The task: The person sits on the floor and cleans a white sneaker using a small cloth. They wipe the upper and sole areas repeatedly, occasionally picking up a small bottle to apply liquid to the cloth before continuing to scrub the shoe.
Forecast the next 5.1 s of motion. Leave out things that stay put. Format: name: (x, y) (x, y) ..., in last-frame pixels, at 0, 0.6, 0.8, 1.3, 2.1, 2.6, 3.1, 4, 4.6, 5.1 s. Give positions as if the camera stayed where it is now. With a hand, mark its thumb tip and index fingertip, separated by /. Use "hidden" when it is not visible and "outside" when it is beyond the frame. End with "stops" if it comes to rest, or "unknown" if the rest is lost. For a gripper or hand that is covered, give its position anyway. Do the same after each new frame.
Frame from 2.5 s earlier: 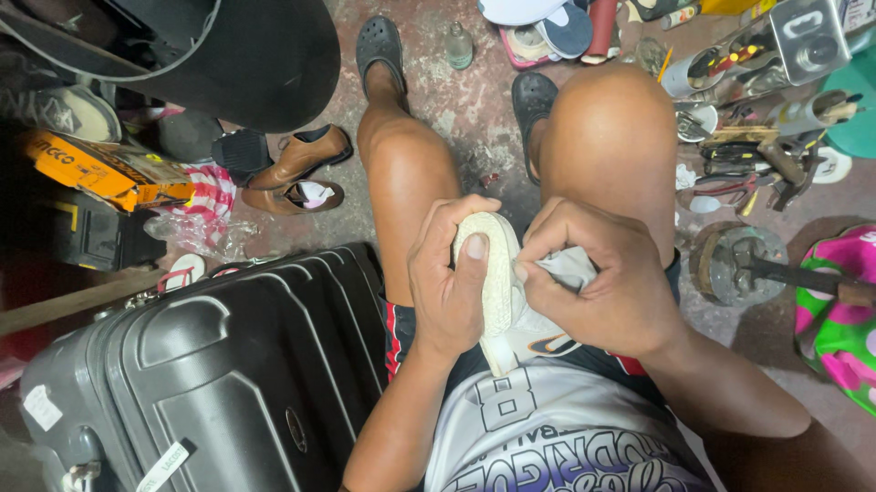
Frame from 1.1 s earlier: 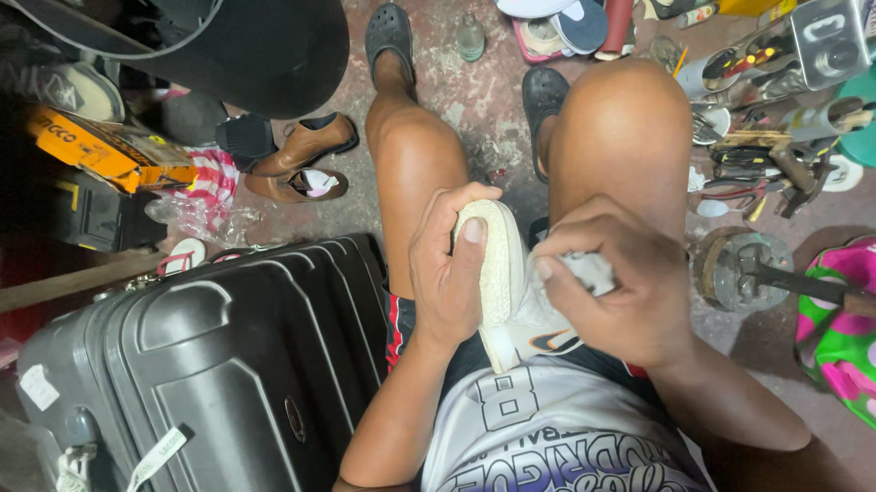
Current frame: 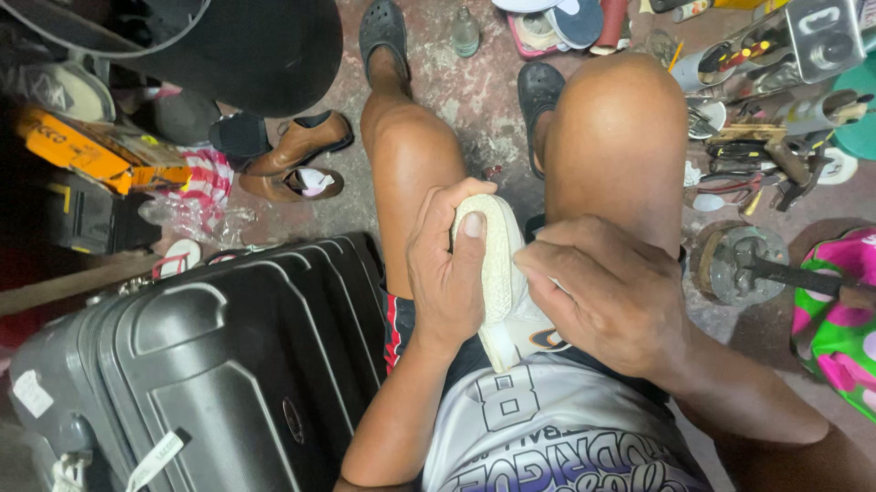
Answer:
small white cloth: (558, 284) (585, 272) (577, 284) (572, 254) (561, 226) (534, 223) (537, 231) (532, 241) (545, 239) (528, 259)
left hand: (473, 213)/(488, 190) (481, 214)/(492, 191) (482, 214)/(492, 192) (491, 215)/(498, 191) (495, 211)/(487, 157) (480, 179)/(479, 150) stops
right hand: (530, 263)/(530, 252) (539, 259)/(544, 243) (538, 270)/(543, 255) (532, 249)/(535, 231) (524, 220)/(525, 203) (506, 221)/(507, 209) (512, 232)/(516, 217) (511, 246)/(514, 235) (520, 236)/(521, 222) (509, 255)/(513, 241)

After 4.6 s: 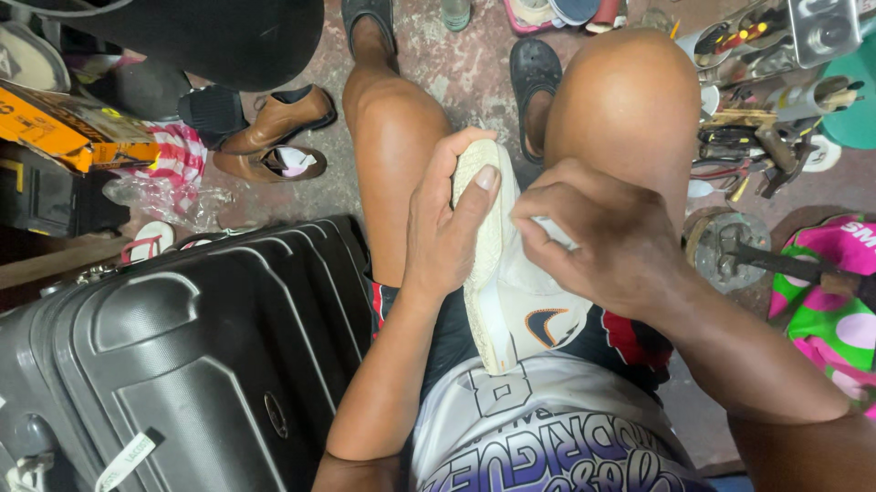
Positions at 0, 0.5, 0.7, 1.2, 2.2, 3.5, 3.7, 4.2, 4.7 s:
small white cloth: (552, 231) (533, 253) (536, 231) (536, 239) (537, 236) (548, 241) (530, 256) (526, 242) (564, 235)
right hand: (524, 228)/(528, 214) (512, 248)/(517, 234) (514, 234)/(519, 222) (515, 236)/(519, 224) (515, 239)/(516, 226) (521, 239)/(526, 227) (509, 253)/(516, 243) (509, 245)/(513, 230) (531, 230)/(534, 215)

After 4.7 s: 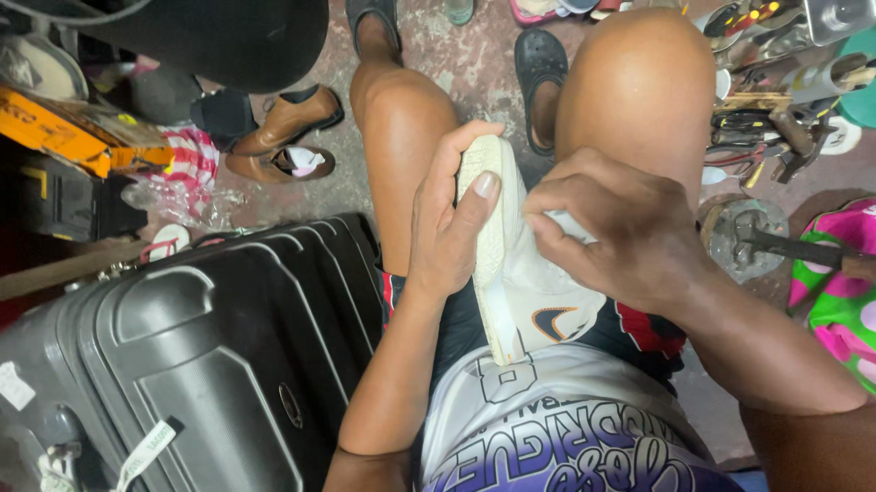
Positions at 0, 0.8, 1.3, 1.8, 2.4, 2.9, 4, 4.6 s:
small white cloth: (568, 225) (544, 234) (545, 208) (536, 232) (535, 253) (538, 239) (572, 239) (563, 237)
left hand: (490, 177)/(493, 135) (483, 173)/(489, 132) (486, 173)/(491, 134) (483, 173)/(489, 134) (475, 169)/(484, 133) (473, 165)/(482, 132) (479, 221)/(496, 162) (490, 231)/(499, 164)
right hand: (535, 221)/(538, 206) (522, 234)/(526, 216) (529, 211)/(533, 196) (525, 239)/(526, 218) (518, 252)/(521, 237) (518, 244)/(521, 228) (538, 242)/(538, 221) (534, 241)/(538, 221)

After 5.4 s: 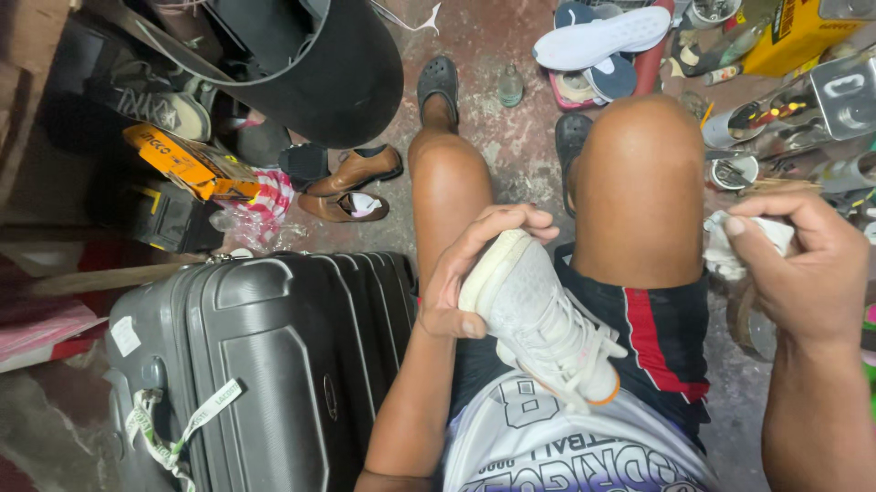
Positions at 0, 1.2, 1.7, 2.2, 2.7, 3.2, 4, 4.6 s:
white sneaker: (537, 317) (560, 336) (532, 322) (521, 298) (533, 301) (577, 312) (580, 306) (577, 315)
small white cloth: (739, 241) (666, 331) (652, 297) (639, 268) (571, 209) (533, 213) stops
left hand: (476, 331)/(522, 215) (576, 318)/(588, 273) (532, 281)/(552, 252) (464, 221)/(505, 211) (533, 264)/(544, 226) (604, 282)/(602, 238) (619, 324)/(601, 269) (628, 332)/(603, 283)
right hand: (732, 223)/(740, 218) (633, 316)/(637, 301) (604, 309)/(596, 292) (608, 264)/(608, 250) (619, 252)/(604, 202) (659, 294)/(659, 254) (641, 313)/(619, 271) (643, 314)/(626, 286)

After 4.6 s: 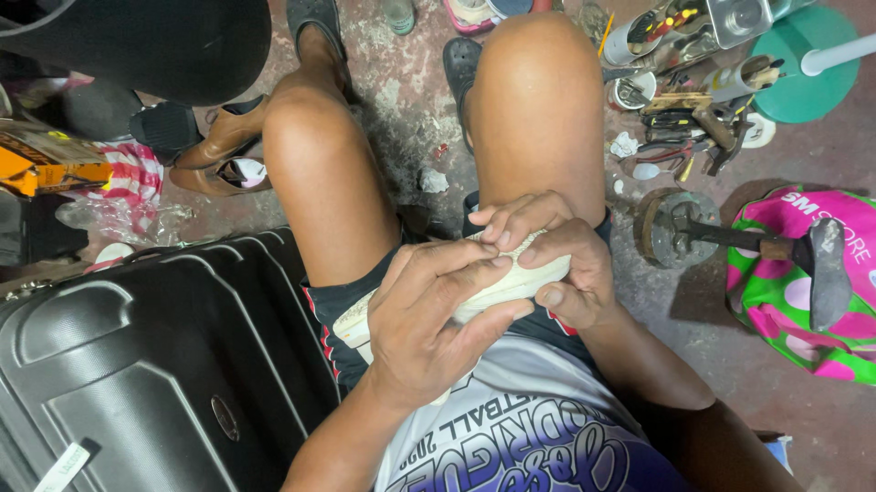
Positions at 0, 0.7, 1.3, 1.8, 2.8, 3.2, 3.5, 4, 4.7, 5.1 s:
white sneaker: (476, 301) (467, 295) (466, 296) (464, 297) (426, 244) (509, 173) (489, 155) (505, 149) (514, 153) (469, 150)
small red sandpaper piece: hidden hidden hidden hidden (615, 165) hidden hidden hidden hidden (578, 144)
left hand: (531, 312)/(497, 264) (526, 308)/(488, 251) (525, 298)/(490, 253) (523, 296)/(492, 255) (388, 204)/(373, 170) (504, 200)/(503, 128) (542, 217)/(541, 134) (546, 207)/(546, 135) (534, 204)/(521, 126) (528, 210)/(524, 130)
right hand: (546, 287)/(526, 259) (536, 279)/(516, 250) (533, 274)/(517, 247) (534, 273)/(518, 249) (666, 166)/(663, 158) (577, 171)/(606, 179) (578, 156)/(587, 179) (578, 183)/(572, 187) (573, 155)/(601, 161) (574, 150)/(572, 138)

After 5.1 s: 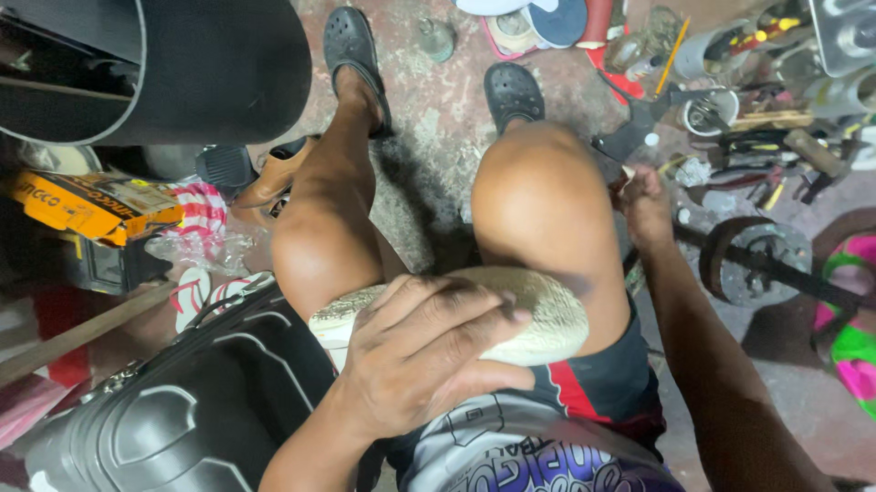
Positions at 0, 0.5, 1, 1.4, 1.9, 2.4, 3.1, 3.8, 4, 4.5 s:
white sneaker: (452, 325) (445, 349) (434, 359) (433, 363) (444, 390) (446, 397) (431, 368) (412, 375) stops
small red sandpaper piece: (627, 172) (653, 306) (563, 380) (590, 348) (598, 373) (596, 364) (593, 351) (559, 334) (554, 332) (561, 340)
left hand: (519, 392)/(511, 314) (539, 407)/(537, 349) (530, 405)/(524, 346) (531, 414)/(528, 348) (572, 418)/(568, 391) (565, 383)/(555, 370) (521, 412)/(515, 354) (521, 387)/(513, 316) (522, 383)/(513, 314) (526, 390)/(516, 320)
right hand: (622, 179)/(621, 165) (699, 289)/(713, 275) (565, 377)/(582, 375) (594, 362)/(605, 353) (595, 329)/(594, 319) (575, 364)/(581, 360) (596, 358)/(603, 344) (564, 339)/(570, 332) (563, 336)/(564, 328) (564, 340)/(567, 336)

